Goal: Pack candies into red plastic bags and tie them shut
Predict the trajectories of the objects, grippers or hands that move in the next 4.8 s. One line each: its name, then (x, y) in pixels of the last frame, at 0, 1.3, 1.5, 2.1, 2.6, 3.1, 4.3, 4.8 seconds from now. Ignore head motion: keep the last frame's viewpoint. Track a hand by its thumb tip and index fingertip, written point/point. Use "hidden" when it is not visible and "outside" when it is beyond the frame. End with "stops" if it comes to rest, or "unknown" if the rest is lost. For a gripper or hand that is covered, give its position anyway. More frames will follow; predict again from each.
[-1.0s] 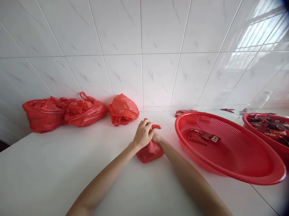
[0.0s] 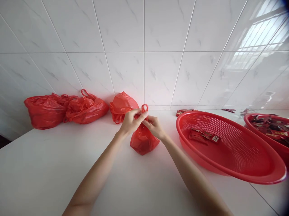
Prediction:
small knotted red plastic bag of candies: (144, 140) (146, 142) (146, 141) (155, 137) (151, 130) (148, 133) (94, 122) (55, 133)
left hand: (147, 113)/(145, 118) (138, 109)/(140, 105) (145, 115)/(147, 106) (156, 124)/(157, 126) (145, 111)/(148, 114) (143, 110)/(144, 113) (80, 109)/(82, 110) unknown
right hand: (142, 119)/(143, 125) (142, 120)/(146, 127) (140, 124)/(144, 126) (148, 115)/(154, 122) (145, 125)/(143, 119) (143, 127)/(142, 128) (146, 166)/(139, 158) (150, 162)/(145, 162)

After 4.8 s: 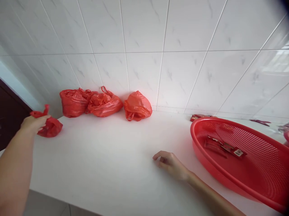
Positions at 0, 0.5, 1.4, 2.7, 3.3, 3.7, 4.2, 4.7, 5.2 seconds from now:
small knotted red plastic bag of candies: (86, 122) (58, 128) stops
red plastic bag with loop handles: hidden hidden (136, 115) hidden (148, 122) (163, 139) (160, 135) (161, 147) (165, 143)
bundle of empty red plastic bags: (138, 106) (138, 106) (142, 106) hidden (129, 111) stops
right hand: (159, 163)/(154, 162) (160, 163)/(155, 162) (162, 163)/(156, 162) (161, 162)/(157, 162) (162, 153)/(159, 152) (174, 141)/(171, 141) (176, 148)/(172, 141) (169, 147)/(170, 153) (171, 157)/(176, 144)

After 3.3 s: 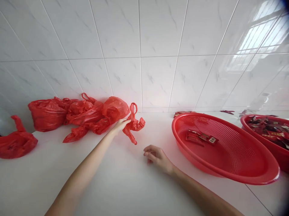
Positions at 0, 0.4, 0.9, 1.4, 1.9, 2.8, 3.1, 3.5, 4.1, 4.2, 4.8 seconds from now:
red plastic bag with loop handles: (133, 125) (147, 139) (143, 136) (146, 148) (150, 143) (150, 152) (150, 154) (149, 152) (148, 149) (149, 148) (151, 149)
left hand: (132, 120)/(132, 123) (145, 132)/(146, 134) (141, 124)/(138, 129) (139, 138)/(143, 133) (138, 137)/(131, 139) (143, 152)/(135, 161) (138, 145)/(135, 146) (126, 155)/(137, 139) (140, 152)/(138, 153) (134, 154)/(133, 153) (137, 154)/(132, 153)
right hand: (147, 153)/(145, 152) (156, 140)/(155, 140) (159, 146)/(155, 140) (154, 146)/(156, 151) (157, 155)/(161, 142) (153, 161)/(148, 144) (157, 169)/(150, 142) (156, 165)/(156, 141) (156, 157)/(155, 145) (157, 158)/(157, 148) (189, 130)/(198, 121)

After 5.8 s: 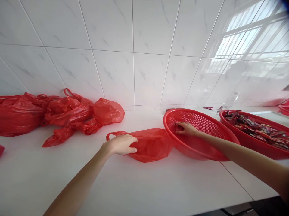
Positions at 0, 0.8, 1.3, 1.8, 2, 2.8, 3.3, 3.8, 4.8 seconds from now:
handful of wrapped candies: (179, 128) (181, 125) (176, 127) (181, 128) (183, 129) (175, 118) (153, 131) (150, 137) (153, 140)
left hand: (136, 150)/(134, 150) (135, 149)/(138, 144) (135, 149)/(137, 145) (134, 148)/(136, 144) (134, 148)/(136, 144) (143, 135)/(144, 126) (146, 133)/(149, 122) (146, 144)/(146, 133) (148, 137)/(146, 141)
right hand: (177, 131)/(175, 125) (181, 126)/(184, 123) (177, 131)/(177, 128) unknown

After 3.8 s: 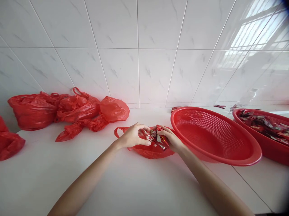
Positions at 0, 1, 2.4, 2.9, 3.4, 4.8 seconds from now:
handful of wrapped candies: (154, 136) (157, 140) (157, 139) (158, 142) (153, 137) (151, 136)
left hand: (150, 143)/(150, 132) (153, 136)/(150, 140) (148, 142)/(148, 142) (149, 144)/(151, 127) (154, 137)/(151, 124) (144, 134)/(149, 138)
right hand: (157, 132)/(155, 130) (161, 130)/(155, 130) (160, 128)/(157, 130) (157, 131)/(157, 137) (155, 135)/(152, 129) (161, 129)/(155, 129)

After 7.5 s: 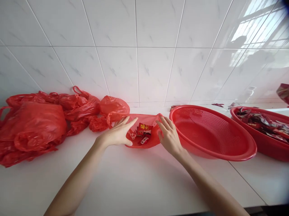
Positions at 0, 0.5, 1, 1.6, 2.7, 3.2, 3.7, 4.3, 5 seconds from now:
red plastic bag with loop handles: (142, 131) (142, 128) (142, 125) (143, 141) (140, 125) (144, 125) (145, 125) (143, 126) (143, 126)
handful of wrapped candies: (141, 133) (141, 132) (144, 131) (144, 142) hidden hidden hidden hidden hidden
left hand: (131, 143)/(136, 118) (124, 113)/(120, 101) (118, 107)/(114, 94) (144, 118)/(139, 102) (115, 101)/(113, 90) (123, 110)/(119, 91) (132, 114)/(133, 104) (129, 106)/(129, 106) (126, 97)/(130, 102)
right hand: (163, 130)/(155, 122) (160, 123)/(161, 109) (167, 107)/(166, 96) (157, 108)/(149, 96) (161, 100)/(158, 104) (162, 101)/(160, 105) (162, 100)/(160, 104) (158, 105)/(156, 105) (158, 102)/(155, 106)

